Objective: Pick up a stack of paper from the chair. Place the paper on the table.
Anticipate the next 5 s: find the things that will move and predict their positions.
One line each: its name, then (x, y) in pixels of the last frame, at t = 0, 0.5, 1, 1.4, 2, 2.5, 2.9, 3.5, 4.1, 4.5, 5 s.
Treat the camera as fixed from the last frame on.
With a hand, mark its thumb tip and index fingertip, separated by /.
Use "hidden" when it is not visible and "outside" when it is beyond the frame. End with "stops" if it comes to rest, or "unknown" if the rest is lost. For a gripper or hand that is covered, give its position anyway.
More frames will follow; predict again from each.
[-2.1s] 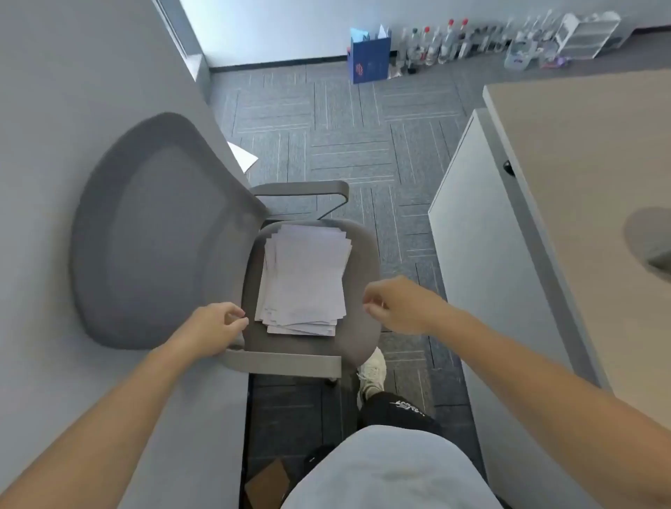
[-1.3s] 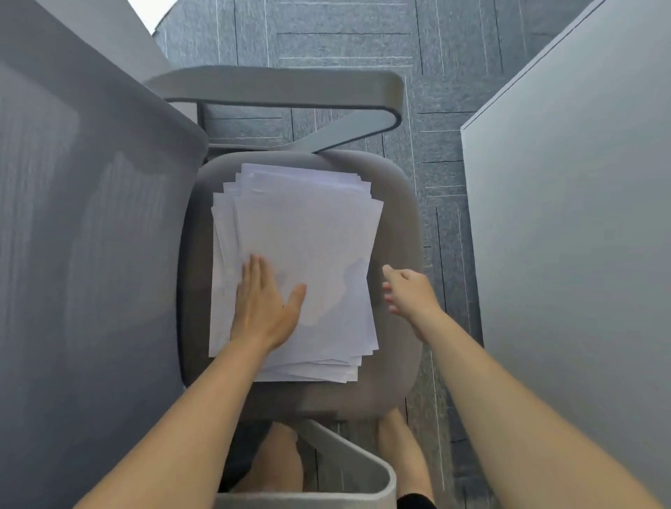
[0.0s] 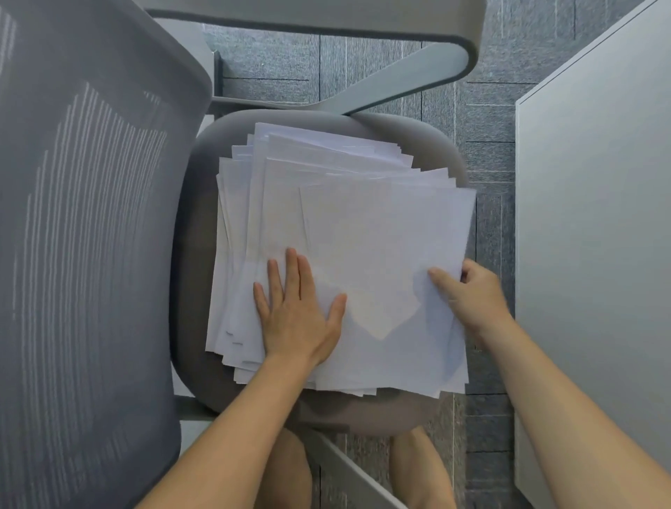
stack of white paper: (383, 285) (429, 298) hidden hidden hidden hidden hidden hidden hidden hidden hidden
left hand: (338, 291)/(295, 252) (336, 259)/(289, 237) unknown
right hand: (430, 269)/(434, 273) (480, 269)/(485, 250) unknown

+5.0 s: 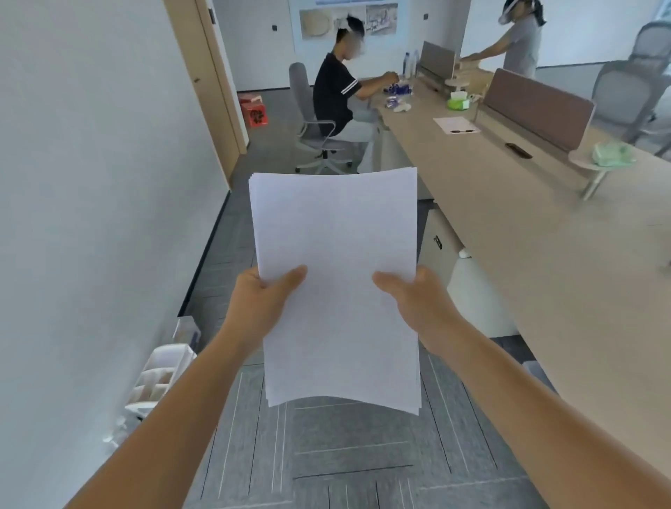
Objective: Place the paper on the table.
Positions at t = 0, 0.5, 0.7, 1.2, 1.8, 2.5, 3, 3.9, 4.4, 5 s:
stack of white paper: (339, 288) (349, 162) (367, 144) (397, 106) (413, 77) (466, 86) (470, 106) (469, 121) (468, 139) (468, 141)
left hand: (303, 270)/(304, 273) (330, 146)/(329, 147) (351, 129)/(351, 129) (387, 94)/(387, 95) (405, 73)/(406, 75) (462, 82)/(462, 80) (464, 99)/(467, 99) (480, 103)/(480, 105) (458, 128)/(458, 128) (460, 129)/(460, 133)
right hand: (376, 275)/(369, 282) (369, 154)/(366, 153) (386, 136)/(384, 135) (413, 105)/(412, 104) (420, 64)/(421, 75) (471, 76)/(468, 88) (477, 99)/(477, 99) (484, 118)/(478, 120) (483, 141)/(479, 138) (480, 141)/(477, 142)

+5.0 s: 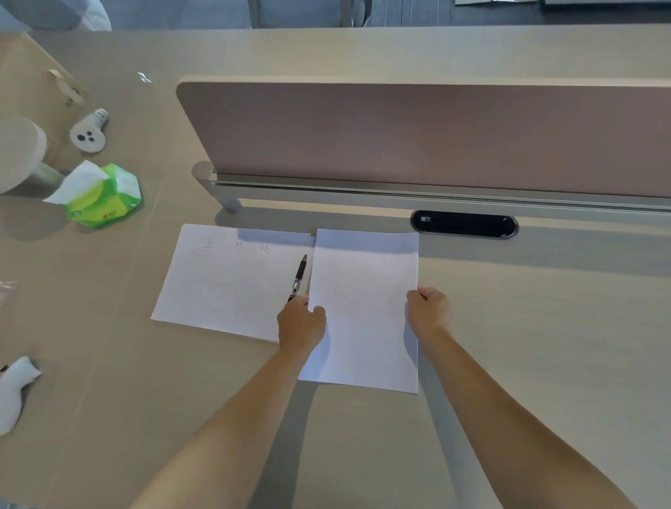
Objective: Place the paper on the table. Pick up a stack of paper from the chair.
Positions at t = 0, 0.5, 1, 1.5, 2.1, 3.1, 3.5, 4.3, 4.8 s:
left hand: (312, 311)/(307, 303) (310, 317)/(305, 309) (317, 310)/(316, 306) (374, 342)/(382, 339) outside unknown
right hand: (414, 299)/(408, 306) (416, 298)/(418, 304) (415, 298)/(417, 306) (504, 358)/(497, 369) outside unknown

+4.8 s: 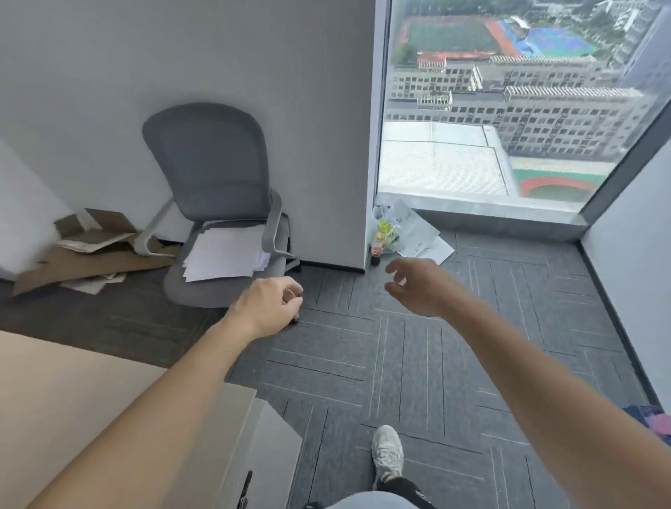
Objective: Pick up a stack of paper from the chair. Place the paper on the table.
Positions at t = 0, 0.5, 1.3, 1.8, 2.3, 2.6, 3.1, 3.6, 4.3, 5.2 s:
stack of white paper: (223, 253) (223, 253) (223, 253) (227, 251) (230, 256) (228, 252) (201, 221) (142, 172) (292, 259) outside
left hand: (299, 296)/(301, 290) (264, 208)/(265, 209) (199, 208)/(195, 217) (218, 253)/(216, 270) (222, 259)/(226, 270) (218, 249)/(229, 260) (190, 220)/(199, 225) (146, 148)/(145, 163) (330, 227)/(327, 248) outside
right hand: (385, 283)/(386, 270) (315, 180)/(312, 179) (215, 182)/(212, 186) (231, 225)/(236, 224) (232, 235)/(239, 234) (232, 236)/(234, 239) (204, 203)/(204, 205) (137, 139)/(135, 152) (266, 208)/(275, 230) outside

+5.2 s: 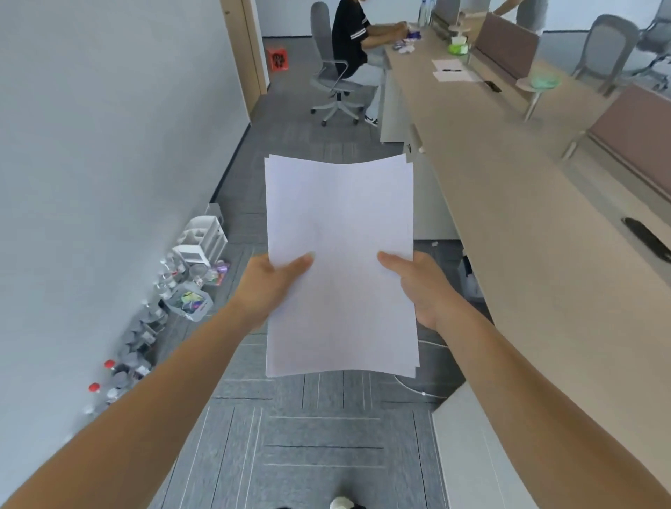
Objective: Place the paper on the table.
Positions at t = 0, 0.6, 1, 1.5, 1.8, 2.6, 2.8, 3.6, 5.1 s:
stack of white paper: (341, 265) (326, 129) (369, 92) (391, 55) (398, 36) (444, 27) (454, 32) (457, 36) (462, 52)
left hand: (313, 256)/(311, 262) (307, 121)/(306, 125) (356, 87)/(355, 89) (379, 52)/(379, 54) (388, 35)/(388, 36) (436, 28)/(432, 38) (446, 40)/(446, 43) (459, 45)/(463, 44) (475, 53)/(471, 61)
right hand: (375, 253)/(370, 256) (348, 125)/(347, 129) (386, 95)/(386, 98) (404, 57)/(404, 61) (411, 40)/(411, 43) (452, 33)/(452, 34) (460, 40)/(461, 42) (461, 48)/(467, 55) (475, 67)/(469, 71)

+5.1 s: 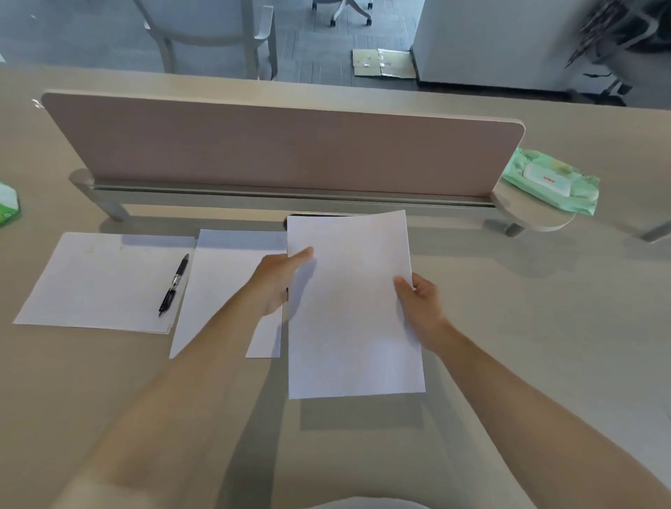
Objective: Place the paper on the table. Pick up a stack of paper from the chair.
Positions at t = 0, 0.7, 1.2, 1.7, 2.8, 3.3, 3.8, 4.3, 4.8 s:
stack of white paper: (352, 304) (333, 285) (332, 284) (333, 283) (423, 354) hidden hidden hidden hidden
left hand: (318, 249)/(309, 263) (292, 288)/(295, 286) (296, 292)/(298, 291) (308, 287)/(287, 277) (564, 393)/(558, 386) outside outside outside outside
right hand: (396, 278)/(395, 296) (373, 280)/(386, 281) (372, 283)/(376, 295) (373, 282)/(376, 292) outside outside outside outside outside

